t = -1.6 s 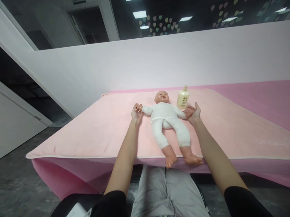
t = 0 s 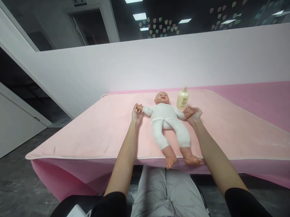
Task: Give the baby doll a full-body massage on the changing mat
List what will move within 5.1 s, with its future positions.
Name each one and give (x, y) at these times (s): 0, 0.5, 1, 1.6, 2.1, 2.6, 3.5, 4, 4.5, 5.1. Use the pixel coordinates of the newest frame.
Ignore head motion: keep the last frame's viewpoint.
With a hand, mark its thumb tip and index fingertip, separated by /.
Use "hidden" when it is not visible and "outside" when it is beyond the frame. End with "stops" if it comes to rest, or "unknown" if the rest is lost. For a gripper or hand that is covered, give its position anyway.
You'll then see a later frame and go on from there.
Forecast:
right hand: (194, 106)/(192, 108) (193, 104)/(193, 106) (195, 105)/(190, 103) (191, 103)/(189, 100) (191, 102)/(189, 101) (193, 103)/(188, 105) (189, 105)/(190, 108) (190, 106)/(189, 107) unknown

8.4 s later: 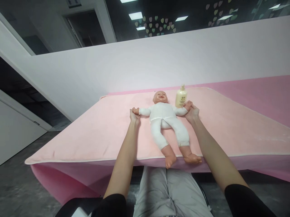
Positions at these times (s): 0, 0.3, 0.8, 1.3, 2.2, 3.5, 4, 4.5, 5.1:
left hand: (131, 109)/(135, 107) (131, 109)/(134, 107) (130, 110)/(134, 106) (129, 110)/(133, 106) (132, 108)/(137, 107) (134, 108)/(135, 104) (132, 108)/(135, 104) (134, 107)/(136, 103) (136, 104)/(136, 102)

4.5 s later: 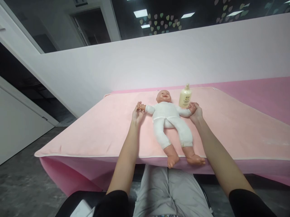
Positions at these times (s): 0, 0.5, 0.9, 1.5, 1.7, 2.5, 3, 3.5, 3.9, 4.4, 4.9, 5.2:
left hand: (138, 105)/(139, 102) (139, 102)/(139, 100) (139, 102)/(139, 100) (142, 104)/(142, 103) (141, 103)/(141, 104) (137, 104)/(137, 102) (140, 106)/(139, 102) (141, 107)/(139, 103) (140, 106)/(138, 104) (137, 104)/(138, 103) (130, 104)/(138, 103) (129, 105)/(138, 106)

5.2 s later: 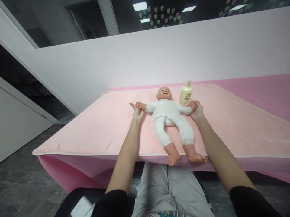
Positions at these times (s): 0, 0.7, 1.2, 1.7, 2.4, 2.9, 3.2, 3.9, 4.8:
left hand: (128, 102)/(138, 104) (127, 104)/(137, 104) (126, 105)/(136, 106) (127, 105)/(136, 106) stops

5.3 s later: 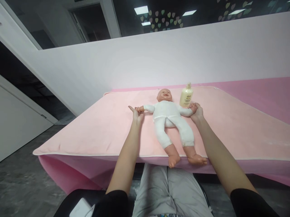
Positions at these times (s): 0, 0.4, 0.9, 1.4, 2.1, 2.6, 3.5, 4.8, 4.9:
left hand: (127, 105)/(136, 109) (128, 105)/(136, 110) (130, 105)/(136, 110) (130, 105)/(136, 108) (131, 104)/(137, 105) (133, 103)/(137, 104) (133, 103)/(137, 104) (140, 103)/(142, 103) (142, 103)/(141, 101)

